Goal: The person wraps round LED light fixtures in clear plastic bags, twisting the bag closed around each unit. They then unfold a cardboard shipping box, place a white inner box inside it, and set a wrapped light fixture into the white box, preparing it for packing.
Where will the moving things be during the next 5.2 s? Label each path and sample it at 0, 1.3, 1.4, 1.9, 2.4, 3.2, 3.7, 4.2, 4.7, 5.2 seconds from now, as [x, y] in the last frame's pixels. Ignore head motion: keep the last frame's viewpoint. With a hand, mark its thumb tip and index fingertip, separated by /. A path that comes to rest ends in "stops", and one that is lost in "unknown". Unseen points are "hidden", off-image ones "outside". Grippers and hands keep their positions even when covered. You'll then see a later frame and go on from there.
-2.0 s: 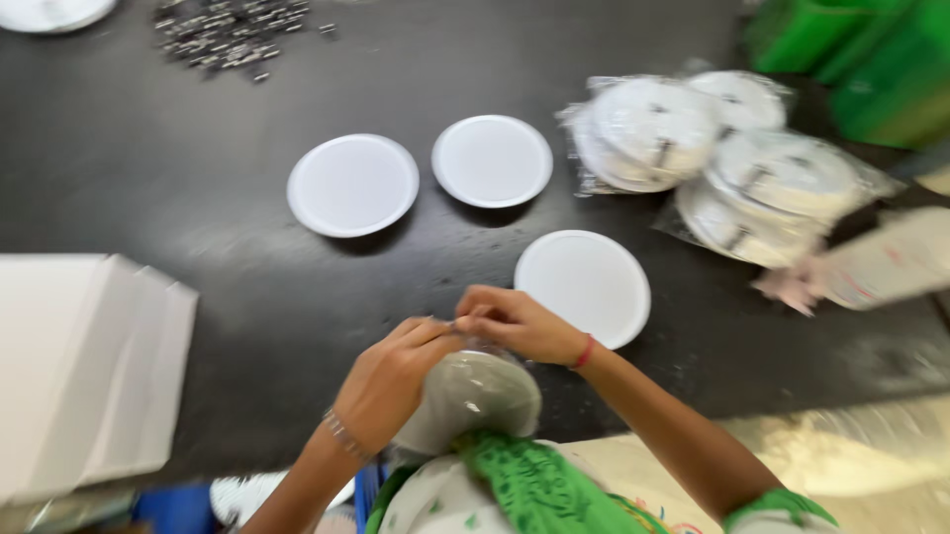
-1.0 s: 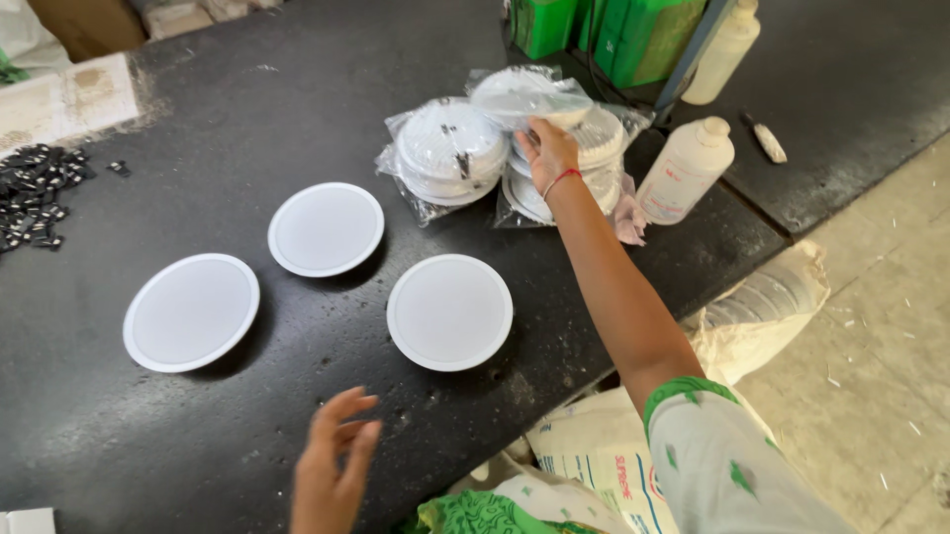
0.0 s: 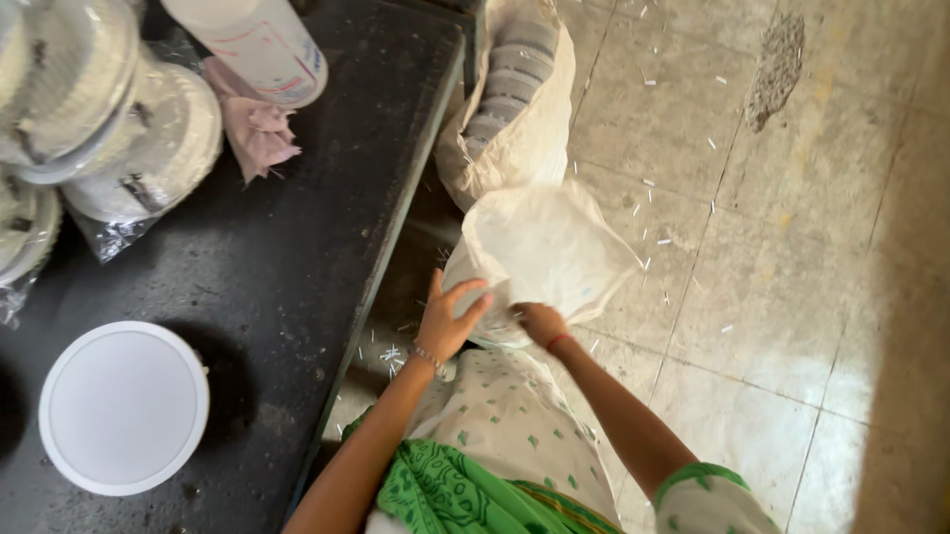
clear plastic bag: hidden hidden hidden [487, 265] [459, 228] outside outside outside outside outside
white woven sack with printed logo: [542, 260] [499, 346] [503, 335] [490, 282] [370, 431] stops
left hand: [493, 299]/[487, 282] [416, 366]/[382, 295] [424, 354]/[391, 288] [450, 289]/[420, 254] [327, 236]/[320, 200] outside outside outside outside outside
right hand: [512, 318]/[501, 304] [511, 264]/[510, 266] [516, 263]/[513, 264] [526, 239]/[513, 232] [533, 148]/[528, 136] outside outside outside outside outside

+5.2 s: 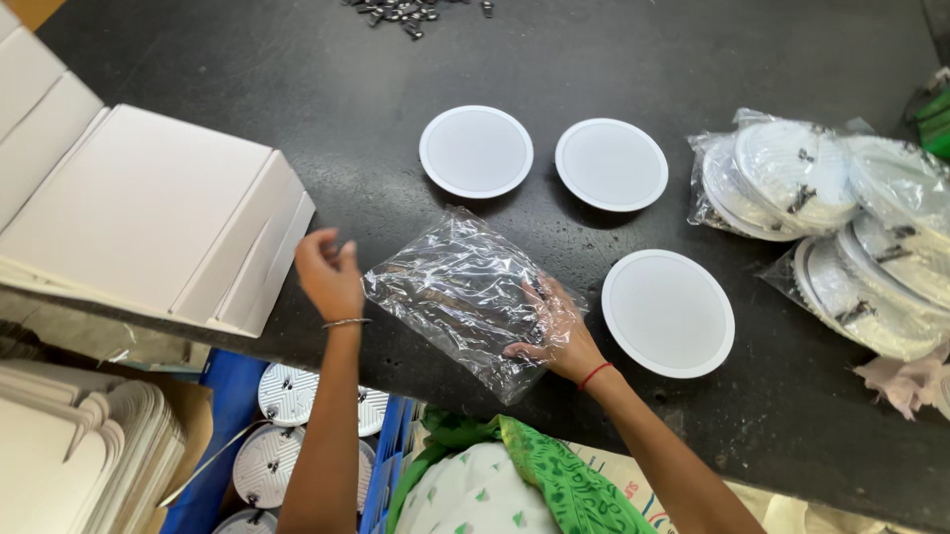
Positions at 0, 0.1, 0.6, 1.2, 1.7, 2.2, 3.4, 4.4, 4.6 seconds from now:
round white LED light fixture: [668, 313] [668, 313] [669, 313] [654, 369] [590, 387] [579, 371] [631, 300] [583, 367] [585, 370]
clear plastic bag: [468, 301] [474, 300] [474, 298] [480, 293] [466, 324] [484, 321] [624, 298] [583, 347] [586, 352]
left hand: [350, 239]/[334, 228] [419, 236]/[403, 209] [540, 341]/[512, 269] [556, 317]/[548, 288] [596, 364]/[596, 324] [609, 355]/[613, 321] [552, 295]/[555, 288] [577, 276]/[561, 275] [606, 299]/[590, 283]
right hand: [507, 354]/[524, 280] [507, 354]/[523, 280] [676, 383]/[679, 345] [748, 378]/[730, 376] [661, 388]/[643, 378] [650, 380]/[633, 368] [787, 346]/[753, 326] [616, 334]/[594, 311] [608, 320]/[598, 317]

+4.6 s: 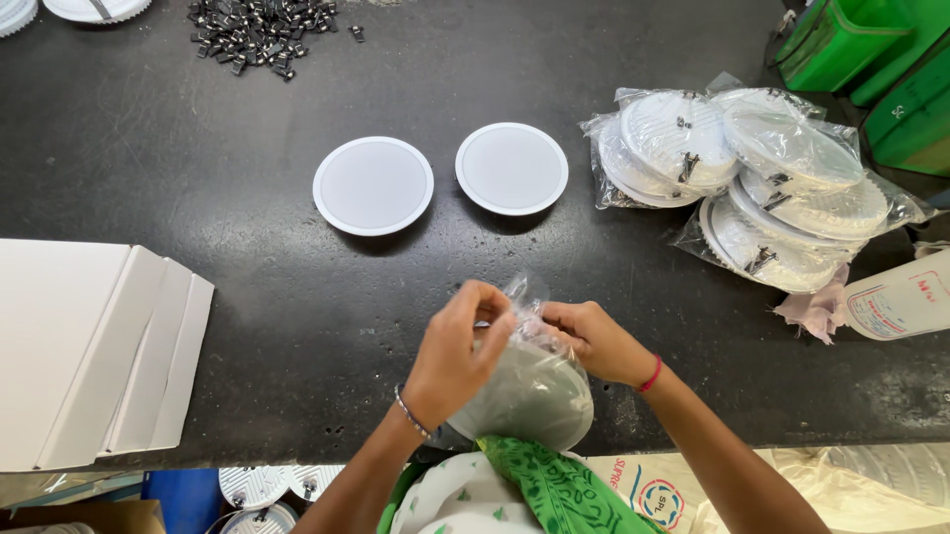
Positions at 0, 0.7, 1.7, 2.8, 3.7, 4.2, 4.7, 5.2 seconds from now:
round white LED light fixture: [520, 393] [514, 396] [590, 262] [791, 142] stops
clear plastic bag: [517, 374] [513, 385] [591, 259] [792, 142] stops
white woven sack with printed logo: [653, 494] [653, 494] [653, 494] [700, 506] outside outside outside [633, 483]
left hand: [518, 320]/[501, 306] [513, 337]/[518, 326] [481, 333]/[471, 280] [682, 526]/[699, 511] outside/[748, 511] outside/[827, 517] [788, 518]/[806, 463] [766, 417]/[745, 386]
right hand: [534, 332]/[526, 330] [536, 330]/[530, 321] [652, 295]/[663, 278] outside outside [696, 506]/[696, 501] [727, 498]/[721, 488] outside

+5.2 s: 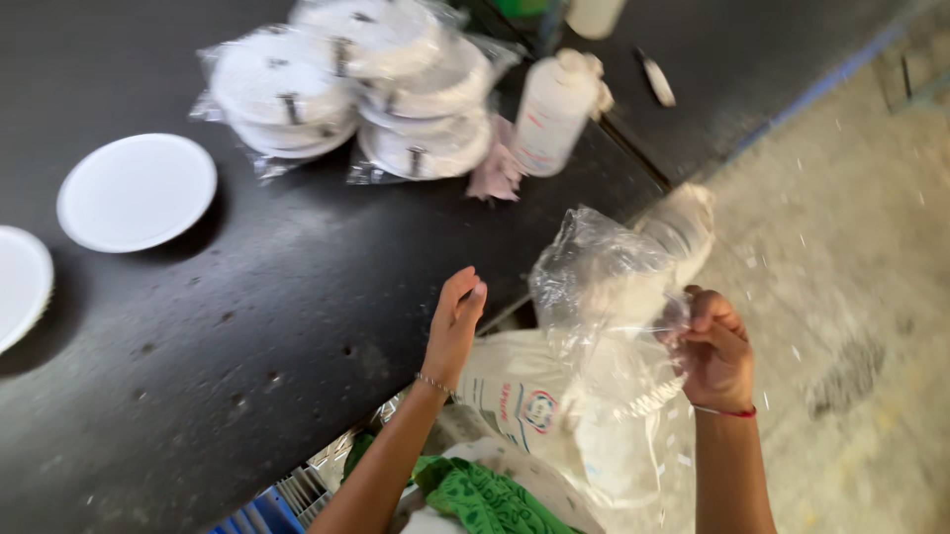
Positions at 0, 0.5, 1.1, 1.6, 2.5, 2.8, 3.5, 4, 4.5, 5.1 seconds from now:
round white LED light fixture: [137, 191] [137, 191] [137, 191] [137, 191] [137, 191] [137, 191] [204, 194] [319, 351] [227, 361] [177, 341]
clear plastic bag: [606, 304] [413, 275] [164, 318] [295, 337] [154, 417] [162, 416] [115, 422] [162, 382] [159, 361] [188, 349]
left hand: [480, 288]/[472, 269] [280, 273]/[298, 265] [52, 429]/outside [292, 511]/[294, 455] [56, 427]/outside [133, 396]/[73, 375] [212, 384]/[163, 345] [255, 334]/[233, 311] [250, 342]/[231, 311] [204, 450]/[130, 382]
right hand: [688, 334]/[703, 329] [485, 236]/[480, 225] [221, 349]/[209, 351] [199, 327]/[178, 277] [237, 407]/[197, 371] [234, 254]/[221, 252] [232, 150]/[241, 151] [370, 293]/[361, 305] [290, 337]/[284, 326] [238, 321]/[229, 311]

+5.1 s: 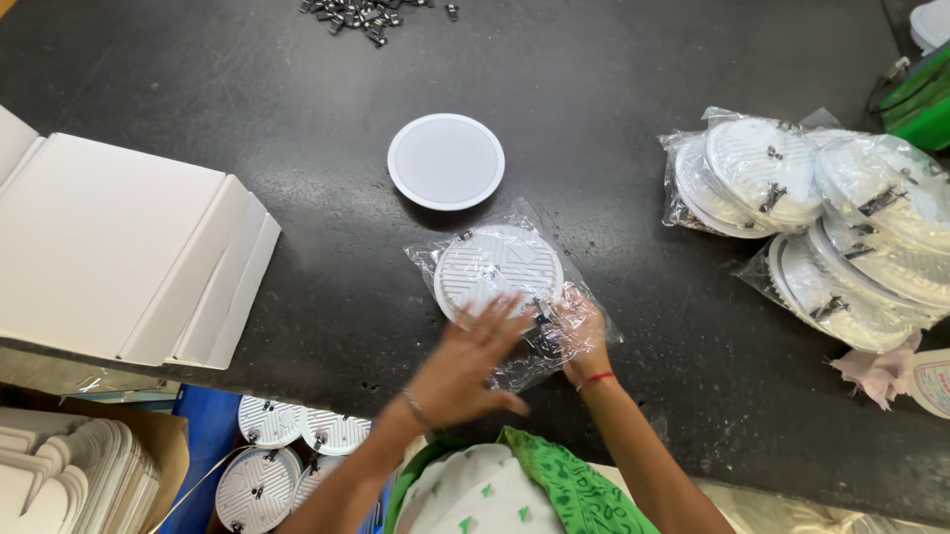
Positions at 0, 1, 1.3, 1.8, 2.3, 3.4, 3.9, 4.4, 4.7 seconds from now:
round white LED light fixture: [499, 277] [564, 389] [565, 399] [565, 409] [568, 404] [713, 291] stops
clear plastic bag: [512, 294] [563, 371] [562, 381] [564, 391] [567, 397] [706, 290] stops
white woven sack with printed logo: [698, 507] [698, 507] [698, 507] [698, 507] [698, 507] outside outside outside outside
left hand: [523, 397]/[529, 313] [546, 314]/[540, 318] [567, 312]/[560, 294] [588, 338]/[581, 291] [549, 349]/[579, 343] [678, 487]/[699, 485] outside outside outside
right hand: [557, 304]/[554, 291] [604, 342]/[586, 334] [589, 333]/[576, 339] [590, 331]/[573, 342] [598, 339]/[585, 338] outside outside outside outside/[713, 529]

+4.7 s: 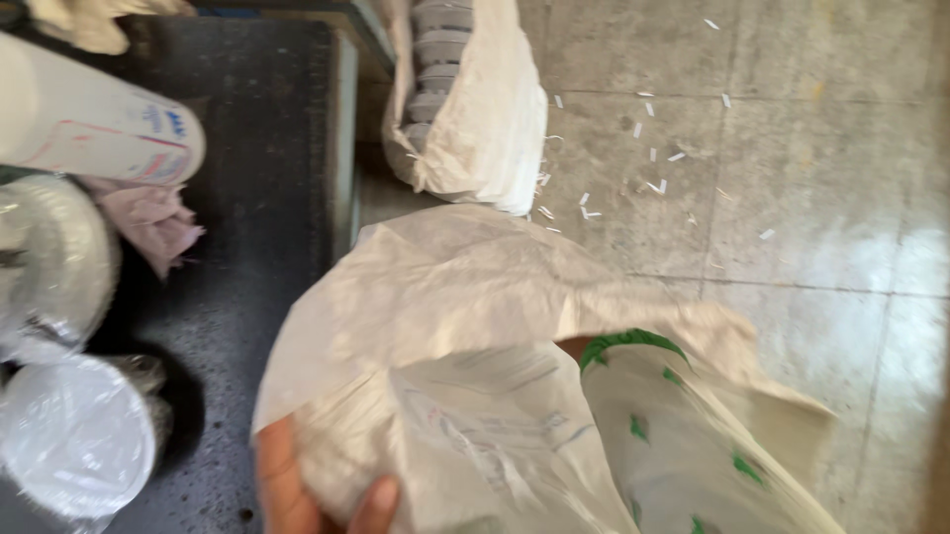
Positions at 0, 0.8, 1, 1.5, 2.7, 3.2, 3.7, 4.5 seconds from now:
clear plastic bag: hidden hidden [438, 243] [274, 352] outside outside outside outside
white woven sack with printed logo: [497, 371] [399, 432] stops
left hand: [376, 410]/[315, 353] [386, 353]/[336, 321] [369, 364]/[310, 339] [214, 430]/[221, 387] outside outside outside outside
right hand: [460, 270]/[455, 260] [462, 277]/[441, 255] [467, 243]/[457, 231] [279, 274]/[248, 253] outside outside outside outside

